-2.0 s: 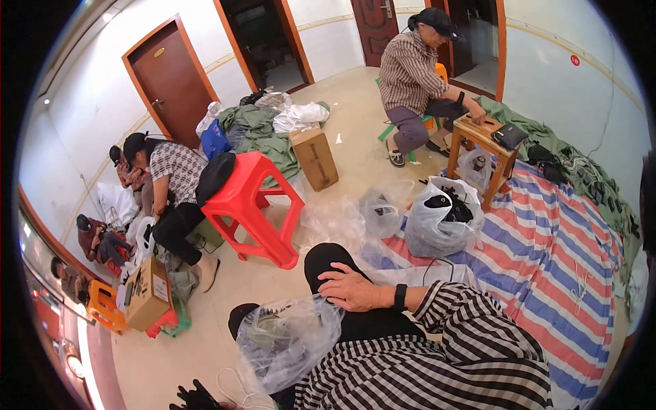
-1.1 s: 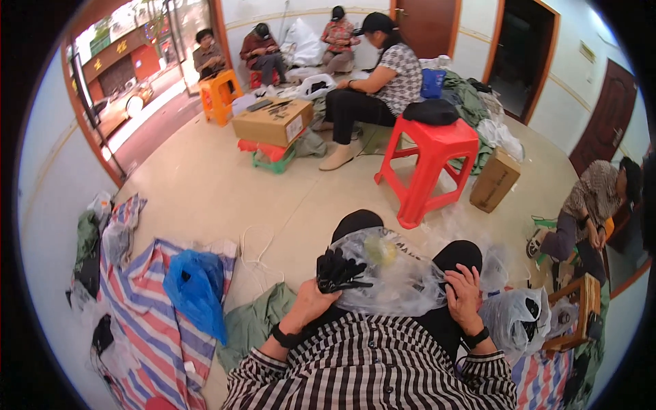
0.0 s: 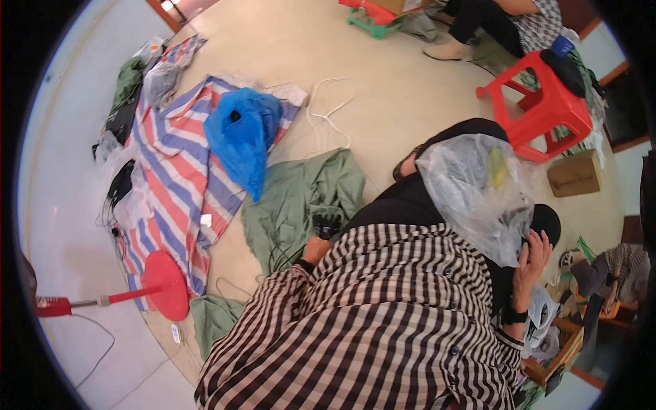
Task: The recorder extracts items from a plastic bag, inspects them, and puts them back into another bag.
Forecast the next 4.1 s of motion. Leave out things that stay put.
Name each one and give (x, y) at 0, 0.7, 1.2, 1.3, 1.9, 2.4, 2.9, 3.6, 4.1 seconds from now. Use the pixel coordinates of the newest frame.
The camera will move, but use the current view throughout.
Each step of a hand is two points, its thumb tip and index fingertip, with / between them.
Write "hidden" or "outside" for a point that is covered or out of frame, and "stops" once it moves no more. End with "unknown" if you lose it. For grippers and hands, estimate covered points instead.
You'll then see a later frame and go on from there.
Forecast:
bundle of black straps: (327, 222) (457, 140) (465, 170) (440, 162) (446, 140) (479, 197) (472, 153) (454, 125) (359, 44)
clear plastic bag with yellow smiley face: (478, 195) (480, 199) (503, 219) (499, 217) (473, 205) (483, 204) (487, 224) (500, 214) (484, 210)
left hand: (327, 245)/(323, 248) (465, 180)/(467, 184) (458, 200)/(446, 202) (433, 193)/(431, 187) (453, 180)/(451, 162) (463, 214)/(461, 201) (482, 192)/(483, 187) (452, 166)/(461, 164) (380, 83)/(382, 76)
right hand: (528, 245)/(530, 235) (516, 238)/(529, 219) (548, 232)/(549, 223) (545, 232)/(545, 224) (496, 240)/(496, 236) (530, 232)/(523, 232) (538, 244)/(529, 243) (553, 233)/(548, 233) (537, 234)/(529, 233)

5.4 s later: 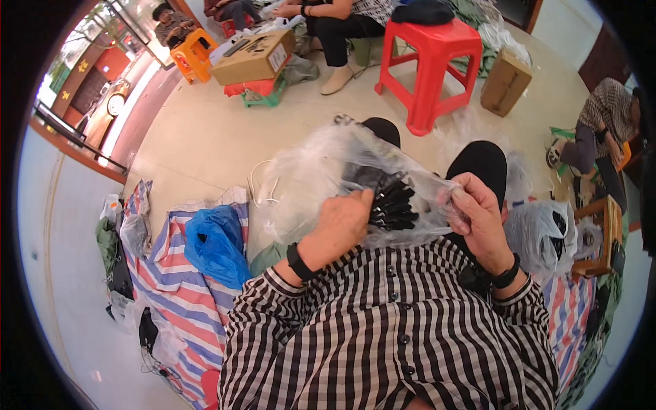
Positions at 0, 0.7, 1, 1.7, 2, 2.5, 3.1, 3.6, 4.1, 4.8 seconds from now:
bundle of black straps: (387, 203) hidden hidden hidden hidden hidden (430, 215) (425, 190) (435, 184) (370, 167)
clear plastic bag with yellow smiley face: (354, 184) (409, 194) (457, 180) (400, 200) (453, 206) (441, 192) (444, 189) (441, 184) (438, 173) (392, 174)
left hand: (360, 217)/(365, 199) (402, 199)/(410, 190) (446, 213)/(453, 205) (393, 226)/(387, 220) (355, 173)/(354, 157) (388, 213)/(387, 211) (401, 201)/(408, 195) (388, 203)/(407, 180) (353, 113)/(359, 121) (420, 103)/(424, 71)
right hand: (461, 188)/(455, 191) (440, 261)/(430, 264) (465, 221)/(459, 228) (335, 275)/(327, 279) (422, 320)/(420, 325) (493, 177)/(486, 176) (514, 180)/(506, 174) (519, 182)/(511, 177) (557, 154)/(547, 136) (411, 118)/(400, 87)

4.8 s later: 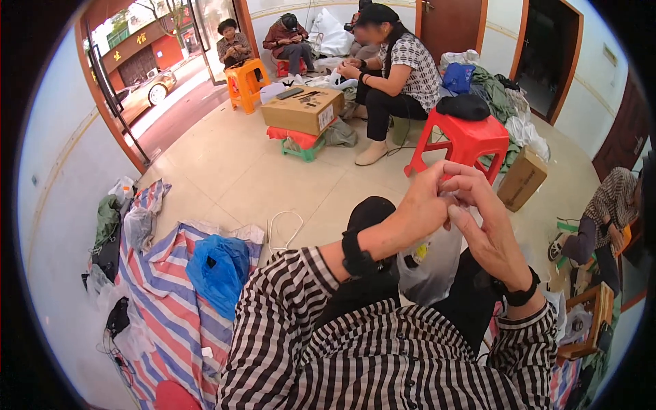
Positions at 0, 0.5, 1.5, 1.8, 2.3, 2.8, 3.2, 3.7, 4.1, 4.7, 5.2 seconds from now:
bundle of black straps: (407, 247) (372, 231) hidden hidden hidden hidden hidden hidden hidden hidden hidden
clear plastic bag with yellow smiley face: (428, 256) (357, 172) (266, 332) (261, 324) (253, 311) stops
left hand: (457, 203)/(465, 177) (323, 81)/(335, 67) (274, 300)/(274, 294) (397, 188)/(408, 176) (427, 210)/(432, 205) (374, 190)/(378, 190) (382, 197)/(385, 196) (386, 194)/(389, 192) (385, 195)/(390, 194) (382, 195)/(384, 195) (374, 189)/(375, 189)
right hand: (452, 216)/(449, 191) (459, 248)/(454, 223) (424, 268)/(419, 264) (404, 235)/(398, 234) (379, 204)/(376, 207) (370, 204)/(365, 203) (375, 212)/(367, 208) (377, 217)/(368, 212) (379, 211)/(372, 208) stops

